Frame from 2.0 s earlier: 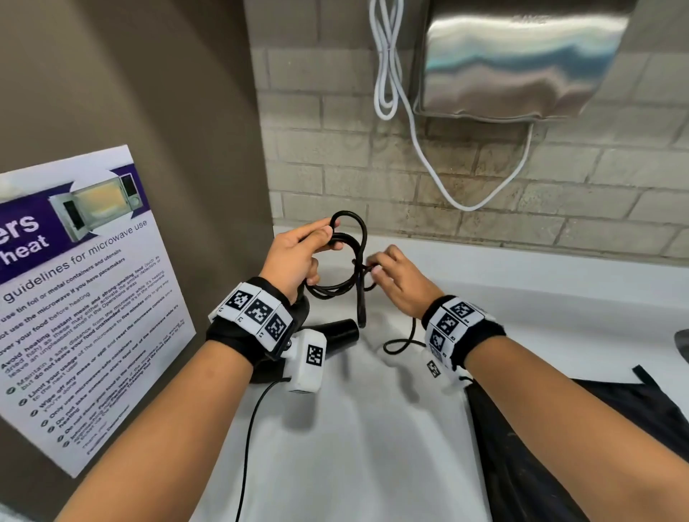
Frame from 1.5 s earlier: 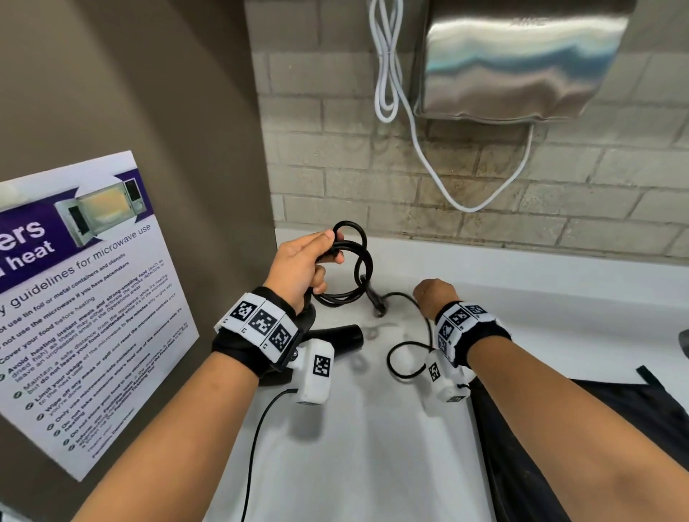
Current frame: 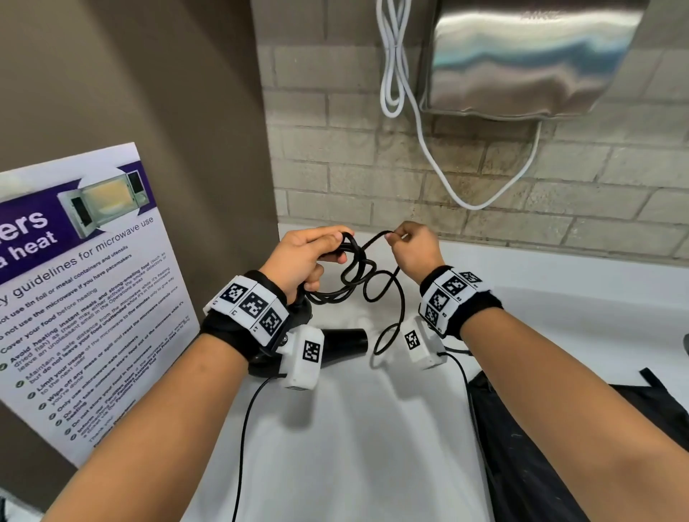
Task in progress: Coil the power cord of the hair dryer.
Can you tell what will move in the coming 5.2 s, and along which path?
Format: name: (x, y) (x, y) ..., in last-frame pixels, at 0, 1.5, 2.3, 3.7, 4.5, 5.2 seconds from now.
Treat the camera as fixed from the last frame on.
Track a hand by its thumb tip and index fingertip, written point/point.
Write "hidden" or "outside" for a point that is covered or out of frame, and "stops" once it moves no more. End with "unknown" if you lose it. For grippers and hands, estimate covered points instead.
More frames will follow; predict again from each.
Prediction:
black hair dryer power cord: (350, 274) (335, 272) (343, 271) (335, 276) (339, 280) (345, 276)
left hand: (338, 235)/(354, 233) (327, 229)/(339, 226) (335, 215)/(340, 234) (336, 239)/(338, 235) (328, 233)/(337, 235) (336, 238)/(343, 232)
right hand: (387, 232)/(391, 240) (348, 262)/(362, 247) (388, 253)/(386, 263) (368, 298)/(341, 273) (359, 232)/(366, 251) (353, 215)/(351, 225)

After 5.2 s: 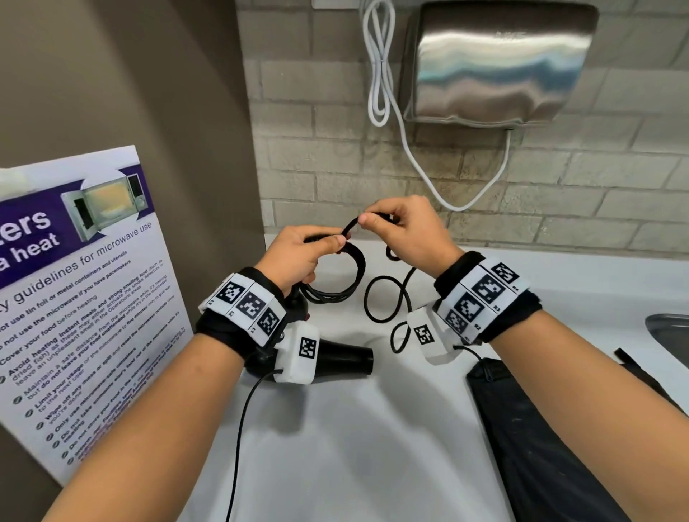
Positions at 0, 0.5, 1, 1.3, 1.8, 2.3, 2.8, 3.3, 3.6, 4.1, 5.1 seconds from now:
black hair dryer power cord: (350, 273) (361, 271) (364, 281) (363, 277) (361, 241) (364, 243) (360, 246) (341, 248) (347, 253) (353, 253) (344, 253)
left hand: (340, 237)/(345, 231) (351, 237)/(352, 233) (355, 243)/(356, 240) (354, 241)/(356, 239) (341, 223)/(344, 233) (338, 225)/(346, 232) (321, 215)/(329, 219) (320, 214)/(329, 216) (332, 218)/(340, 217) (337, 223)/(342, 220) (329, 222)/(332, 218)
right hand: (358, 213)/(354, 223) (434, 290)/(426, 294) (462, 346)/(450, 340) (464, 342)/(457, 343) (415, 255)/(417, 257) (350, 258)/(351, 244) (381, 275)/(381, 282) (441, 302)/(439, 304) (364, 281)/(343, 266) (409, 247)/(402, 249) (378, 286)/(370, 253)

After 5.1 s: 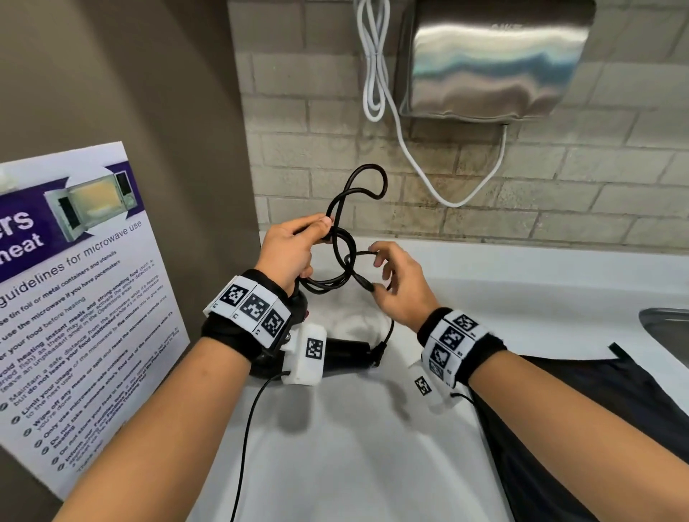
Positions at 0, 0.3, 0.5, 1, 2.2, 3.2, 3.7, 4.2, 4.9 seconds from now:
black hair dryer power cord: (340, 251) (340, 246) (336, 246) (337, 253) (339, 264) (329, 265) (329, 263) (331, 264) (338, 264)
left hand: (325, 220)/(328, 216) (326, 215)/(329, 213) (327, 217)/(329, 211) (334, 227)/(340, 219) (328, 222)/(333, 220) (320, 221)/(330, 221) (324, 219)/(331, 216) (331, 223)/(339, 218) (328, 220)/(342, 223)
right hand: (375, 284)/(367, 250) (364, 266)/(361, 267) (349, 250)/(352, 256) (348, 250)/(342, 222) (369, 230)/(385, 195) (331, 241)/(319, 238) (327, 260)/(326, 252) (330, 257)/(355, 260) (346, 262)/(351, 268)

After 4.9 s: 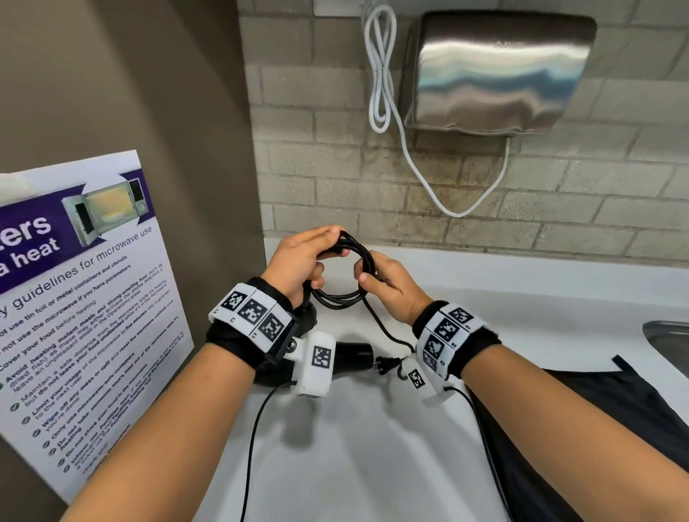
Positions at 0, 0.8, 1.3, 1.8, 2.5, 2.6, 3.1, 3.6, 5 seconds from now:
black hair dryer power cord: (342, 272) (348, 281) (354, 285) (351, 284) (353, 285) (351, 279) (360, 283) (362, 276) (359, 259)
left hand: (334, 228)/(347, 232) (354, 253)/(351, 241) (354, 242)/(360, 235) (353, 240)/(358, 246) (364, 250)/(364, 241) (361, 245)/(362, 233) (363, 246)/(363, 231) (357, 236)/(361, 234) (339, 221)/(342, 217)
right hand: (351, 270)/(355, 276) (373, 274)/(368, 271) (397, 243)/(374, 239) (375, 234)/(372, 238) (366, 228)/(363, 228) (392, 221)/(382, 215) (396, 346)/(394, 343) (412, 347)/(411, 348) (353, 259)/(358, 236)

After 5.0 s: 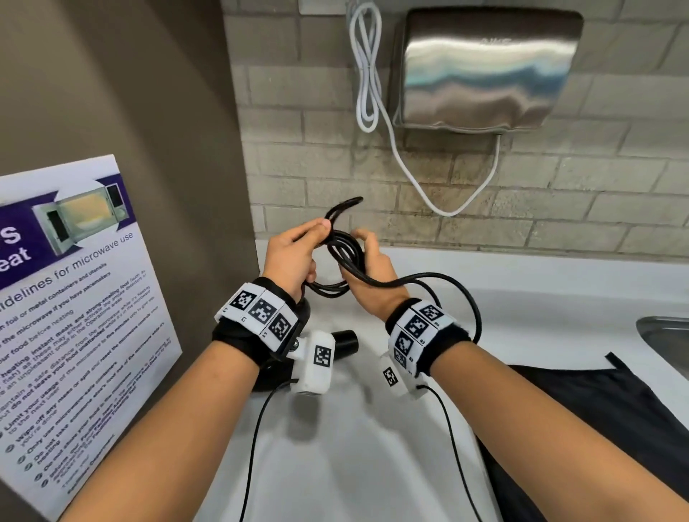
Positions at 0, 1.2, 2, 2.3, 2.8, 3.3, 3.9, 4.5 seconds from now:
black hair dryer power cord: (347, 262) (337, 259) (336, 259) (330, 261) (331, 258) (330, 259) (328, 262) (331, 267)
right hand: (341, 261)/(346, 237) (373, 243)/(372, 251) (414, 259)/(408, 261) (381, 270)/(363, 257) (347, 250)/(344, 259) (335, 244)/(351, 253) (334, 260)/(331, 266) (387, 261)/(370, 236)

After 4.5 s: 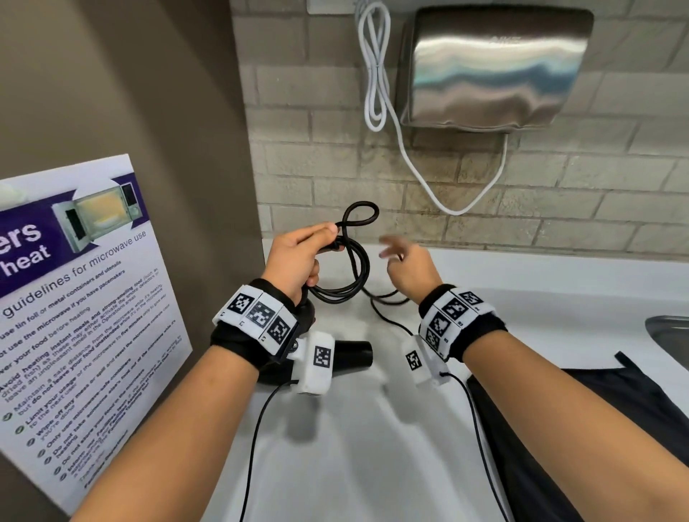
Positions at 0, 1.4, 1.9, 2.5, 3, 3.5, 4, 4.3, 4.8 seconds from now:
black hair dryer power cord: (341, 265) (339, 266) (330, 268) (344, 264) (344, 272) (341, 272) (347, 259) (346, 259) (354, 239)
left hand: (332, 227)/(337, 226) (347, 237)/(341, 227) (319, 223)/(324, 227) (335, 237)/(343, 232) (341, 241)/(349, 242) (344, 248)/(352, 243) (350, 239)/(352, 225) (353, 241)/(359, 231) (345, 227)/(350, 228)
right hand: (396, 260)/(378, 235) (342, 253)/(349, 226) (367, 249)/(366, 271) (372, 217)/(378, 218) (352, 203)/(360, 212) (350, 204)/(355, 204) (411, 373)/(437, 375) (413, 378)/(424, 381) (364, 262)/(369, 251)

